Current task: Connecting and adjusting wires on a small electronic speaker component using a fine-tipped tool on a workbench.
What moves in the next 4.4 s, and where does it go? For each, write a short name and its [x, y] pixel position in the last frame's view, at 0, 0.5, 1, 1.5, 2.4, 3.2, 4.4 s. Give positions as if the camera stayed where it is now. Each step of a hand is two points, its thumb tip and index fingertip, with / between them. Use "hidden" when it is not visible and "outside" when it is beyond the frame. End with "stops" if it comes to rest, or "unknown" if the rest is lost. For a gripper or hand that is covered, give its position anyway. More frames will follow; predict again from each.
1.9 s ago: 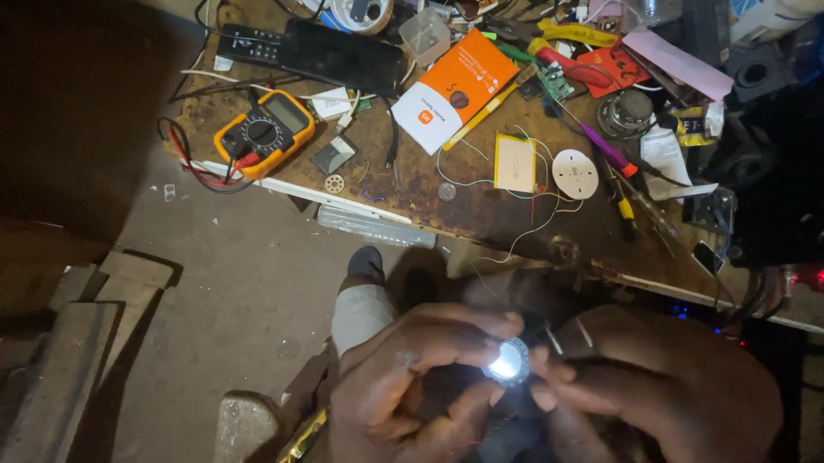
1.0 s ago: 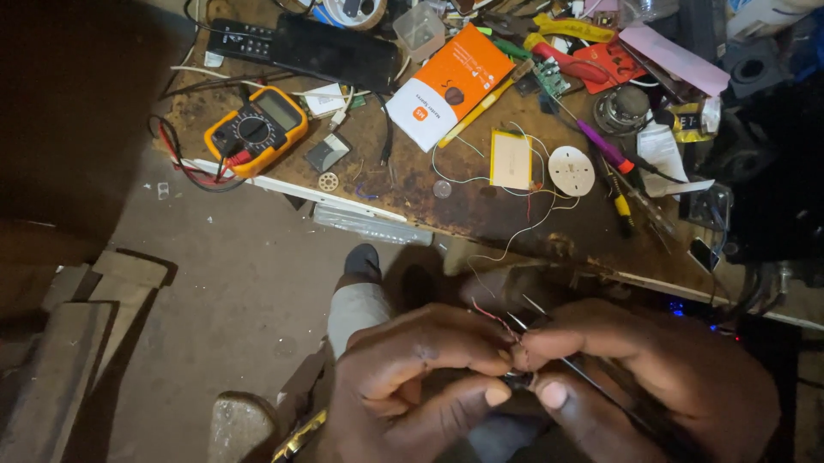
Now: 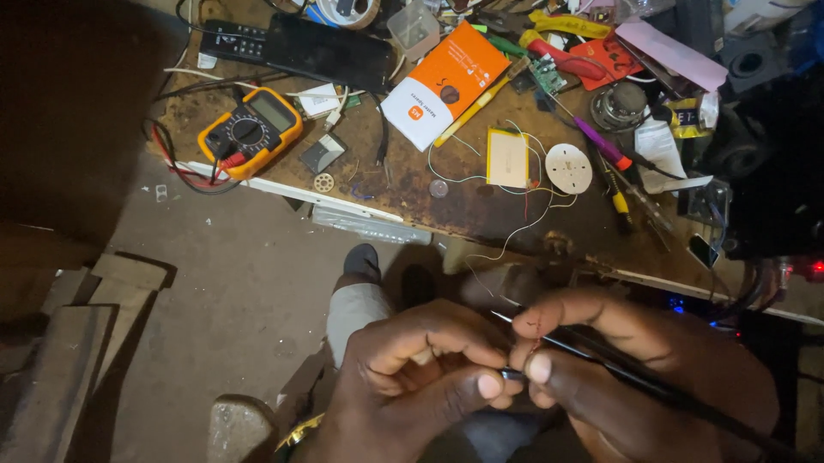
black fine-tipped tweezers: [631, 373] [631, 373] [604, 390] [606, 379] [625, 379] [625, 372] [596, 410]
left hand: [499, 386]/[503, 364] [494, 374]/[499, 361] [500, 369]/[497, 359] [492, 371]/[503, 378] [490, 376]/[502, 360] [485, 375]/[495, 354] [489, 381]/[499, 353]
right hand: [535, 364]/[523, 333] [534, 366]/[523, 327] [530, 381]/[519, 341] [533, 373]/[518, 339] [547, 378]/[527, 337] [560, 363]/[544, 343] [532, 367]/[518, 349]

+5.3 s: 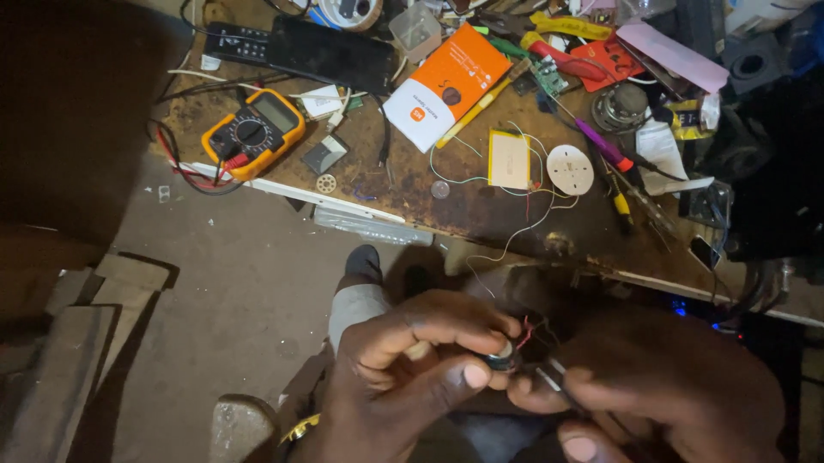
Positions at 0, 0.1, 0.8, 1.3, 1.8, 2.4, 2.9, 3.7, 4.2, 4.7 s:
black fine-tipped tweezers: [605, 427] [589, 432] [585, 436] [587, 438] [595, 437] [594, 441] [593, 437] [598, 446] stops
left hand: [486, 369]/[497, 345] [488, 377]/[497, 350] [489, 376]/[498, 353] [492, 377]/[501, 356] [501, 386]/[506, 356] [494, 376]/[499, 348] [496, 376]/[502, 348] [501, 385]/[502, 355] [498, 381]/[501, 350] [501, 388]/[505, 356]
right hand: [567, 439]/[555, 382] [547, 434]/[543, 392] [537, 422]/[554, 400] [528, 417]/[542, 403] [527, 397]/[542, 391] [528, 405]/[545, 392] [532, 402]/[543, 390] [544, 435]/[536, 406] [546, 432]/[545, 395] [535, 421]/[543, 394]

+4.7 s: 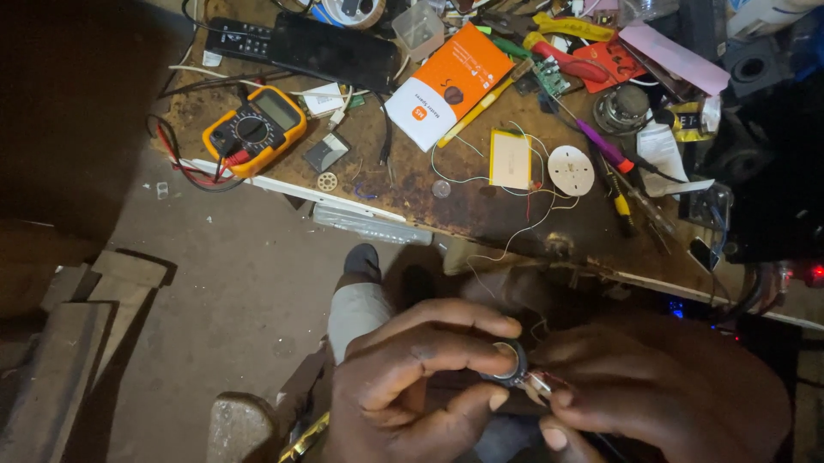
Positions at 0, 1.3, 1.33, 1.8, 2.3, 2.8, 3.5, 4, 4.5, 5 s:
black fine-tipped tweezers: [600, 442] [592, 447] [592, 446] [590, 443] [587, 442] [588, 440] [604, 450] [634, 451] [623, 407] [612, 401]
left hand: [504, 386]/[508, 354] [500, 379]/[501, 357] [500, 379]/[500, 357] [499, 381]/[508, 359] [495, 375]/[502, 357] [493, 373]/[505, 360] [498, 378]/[509, 360] [498, 375]/[510, 355] [499, 376]/[501, 338] [488, 354]/[510, 333]
right hand: [537, 419]/[546, 393] [537, 424]/[544, 404] [538, 427]/[544, 405] [535, 418]/[543, 393] [540, 403]/[534, 378] [530, 409]/[532, 380] [566, 453]/[577, 418] [594, 439]/[617, 434] [560, 382]/[531, 339] [533, 364]/[521, 334]

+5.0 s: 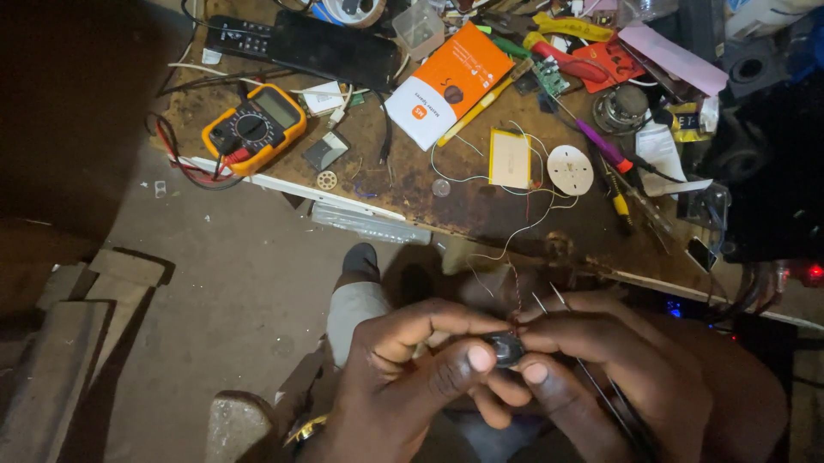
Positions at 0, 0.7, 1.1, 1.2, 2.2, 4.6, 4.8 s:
small round black speaker with twisted wires: [502, 349] [497, 369] [338, 300] [338, 300] hidden [401, 191] [401, 191]
black fine-tipped tweezers: [610, 399] [628, 386] [711, 322] [712, 321] hidden hidden [547, 171]
left hand: [487, 353]/[509, 332] [497, 407]/[498, 340] [340, 328]/[336, 251] [341, 324]/[337, 249] [408, 198]/[414, 197] [312, 207]/[305, 194] [345, 188]/[343, 177]
right hand: [532, 362]/[520, 333] [550, 376]/[528, 337] [668, 307]/[620, 284] [666, 305]/[616, 283] [745, 242]/[749, 241] [701, 269]/[683, 253] [535, 198]/[523, 173]

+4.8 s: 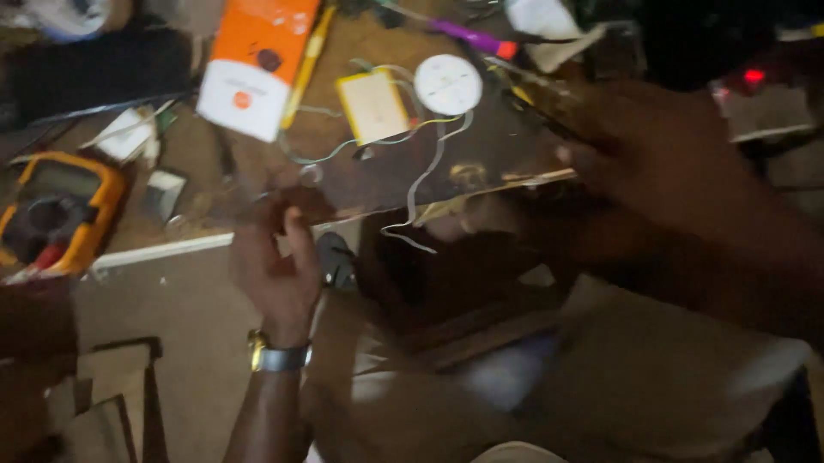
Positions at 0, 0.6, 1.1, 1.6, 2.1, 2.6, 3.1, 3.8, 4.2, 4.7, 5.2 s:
black fine-tipped tweezers: [566, 122] hidden hidden hidden hidden hidden hidden [674, 114] stops
clear round speaker diaphragm: [309, 176] [309, 176] [411, 165] [413, 165] [419, 172] [435, 183] [582, 384] outside outside outside outside
left hand: [288, 213]/[280, 195] [367, 205]/[367, 188] [421, 227]/[396, 176] [423, 231]/[397, 176] [425, 229]/[397, 176] [423, 228]/[409, 194] outside unknown
right hand: [557, 168]/[532, 131] [501, 143]/[482, 123] [426, 171]/[418, 156] [429, 179]/[413, 150] [431, 181]/[425, 165] [442, 191]/[443, 167] [662, 448]/[635, 374] outside outside outside outside

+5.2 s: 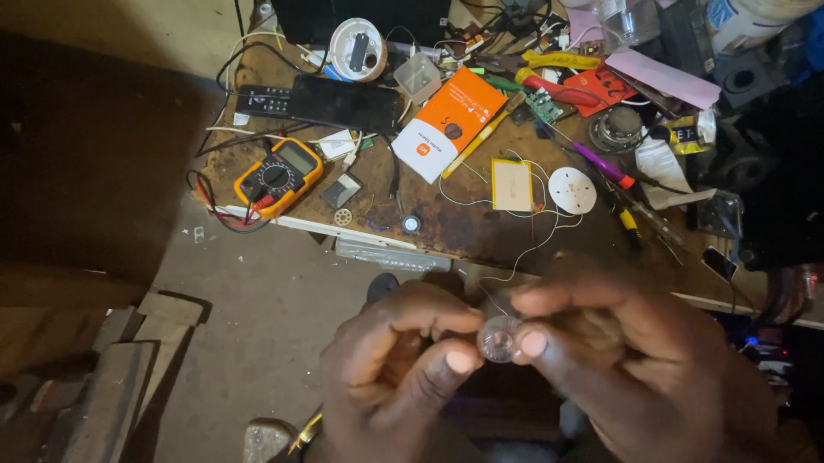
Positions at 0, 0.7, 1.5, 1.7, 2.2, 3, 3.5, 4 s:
black fine-tipped tweezers: [623, 202] [623, 202] [623, 202] [623, 202] [642, 209] [747, 250] [650, 285] [651, 286]
clear round speaker diaphragm: [500, 340] [498, 339] [409, 282] [409, 282] [475, 308] [496, 331] [510, 342] [512, 346]
left hand: [468, 355]/[473, 320] [479, 333]/[473, 359] [396, 273]/[397, 289] [396, 275]/[398, 277] [455, 306]/[462, 312] [481, 325]/[470, 357] [503, 332]/[482, 365] [506, 333]/[490, 369]
right hand: [529, 344]/[528, 301] [533, 349]/[524, 307] [694, 171]/[675, 179] [654, 190]/[654, 197] [611, 183]/[612, 177] [749, 282]/[677, 263] [644, 300]/[595, 298] [623, 310]/[586, 300]

